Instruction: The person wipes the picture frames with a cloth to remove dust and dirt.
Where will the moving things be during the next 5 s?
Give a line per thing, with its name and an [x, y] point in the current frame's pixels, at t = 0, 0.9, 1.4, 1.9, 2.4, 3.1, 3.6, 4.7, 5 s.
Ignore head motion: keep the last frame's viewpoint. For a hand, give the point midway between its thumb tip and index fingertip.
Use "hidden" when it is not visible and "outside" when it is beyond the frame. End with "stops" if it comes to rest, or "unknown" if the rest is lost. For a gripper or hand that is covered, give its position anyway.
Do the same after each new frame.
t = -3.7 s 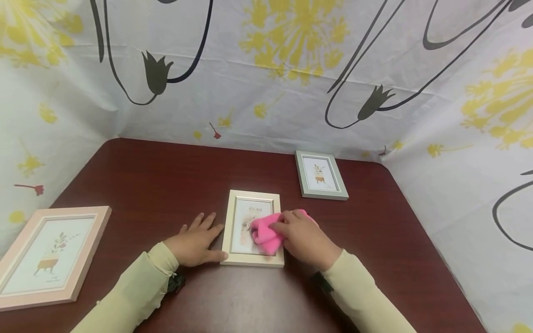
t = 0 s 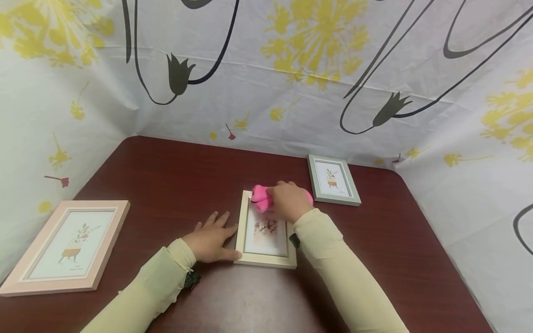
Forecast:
pink cloth: [265, 198] [242, 189] [277, 196] [251, 196] [248, 202] [248, 235] [246, 206] [246, 235] [244, 214]
right hand: [271, 205] [254, 193] [286, 195] [262, 203] [260, 208] [257, 240] [260, 211] [259, 238] [261, 218]

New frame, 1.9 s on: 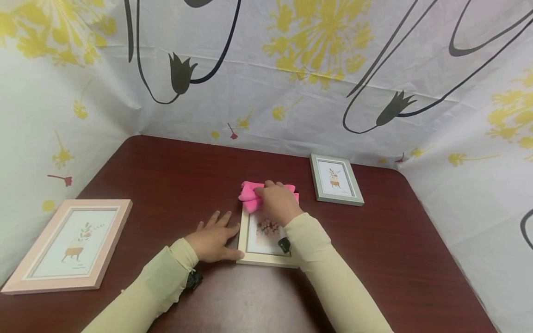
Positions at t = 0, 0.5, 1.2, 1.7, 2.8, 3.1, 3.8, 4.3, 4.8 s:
pink cloth: [253, 196] [250, 202] [249, 235] [248, 206] [248, 235] [246, 213] [246, 219] [253, 234] [258, 256]
right hand: [264, 203] [261, 208] [259, 240] [262, 211] [261, 238] [263, 218] [262, 223] [266, 236] [272, 253]

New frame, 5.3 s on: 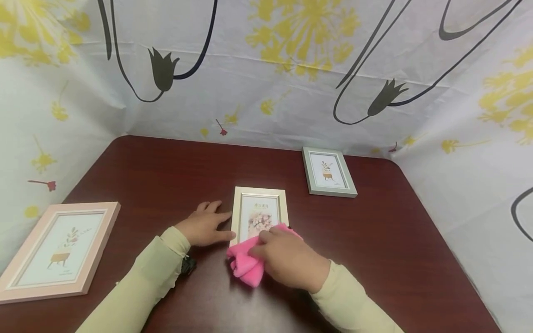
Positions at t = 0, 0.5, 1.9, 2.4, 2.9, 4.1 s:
pink cloth: [248, 260] [268, 251] [234, 257] [271, 252] [317, 207] [320, 209]
right hand: [265, 258] [284, 252] [246, 253] [289, 249] [331, 211] [334, 212]

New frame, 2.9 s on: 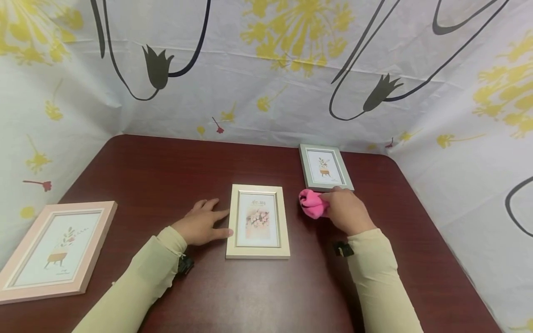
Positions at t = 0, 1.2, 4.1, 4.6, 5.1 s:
pink cloth: [314, 203] [317, 205] [317, 205] [317, 206] [336, 208]
cream picture frame: [257, 221] [258, 221] hidden hidden [108, 173]
right hand: [328, 207] [331, 208] [329, 208] [330, 209] [352, 212]

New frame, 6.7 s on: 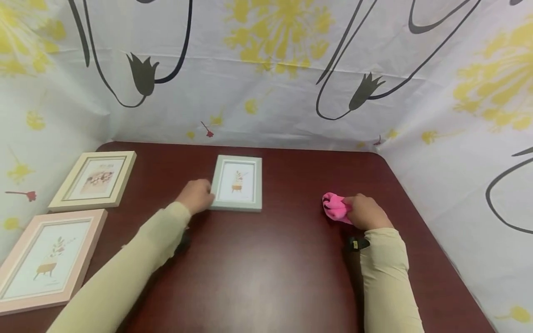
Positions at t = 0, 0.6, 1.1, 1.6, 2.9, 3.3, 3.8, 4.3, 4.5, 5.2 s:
pink cloth: [336, 207] [336, 206] [278, 192] [259, 199] [259, 238] [256, 201] [258, 226] [256, 243] [256, 221] [255, 221]
pale green picture frame: [237, 182] [241, 223] stops
left hand: [217, 197] [215, 241] [217, 229] [217, 237] stops
right hand: [352, 211] [352, 209] [296, 188] [271, 199] [271, 233] [267, 202] [266, 226] [267, 239] [267, 220] [265, 221]

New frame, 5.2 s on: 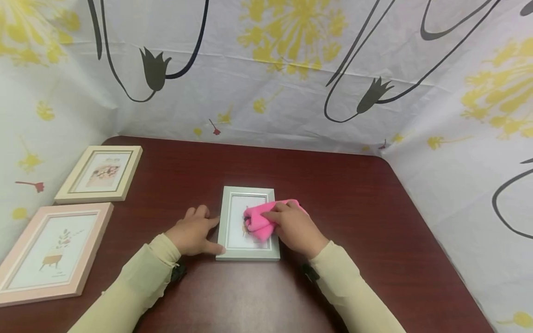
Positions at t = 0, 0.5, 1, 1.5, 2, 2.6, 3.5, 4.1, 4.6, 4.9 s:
pink cloth: [262, 220] [264, 239] [262, 199] [260, 194] [233, 192] [251, 191] [229, 189] [257, 191] [236, 192] [235, 209]
right hand: [272, 221] [274, 238] [272, 201] [270, 195] [244, 195] [262, 193] [242, 191] [266, 194] [247, 198] [247, 216]

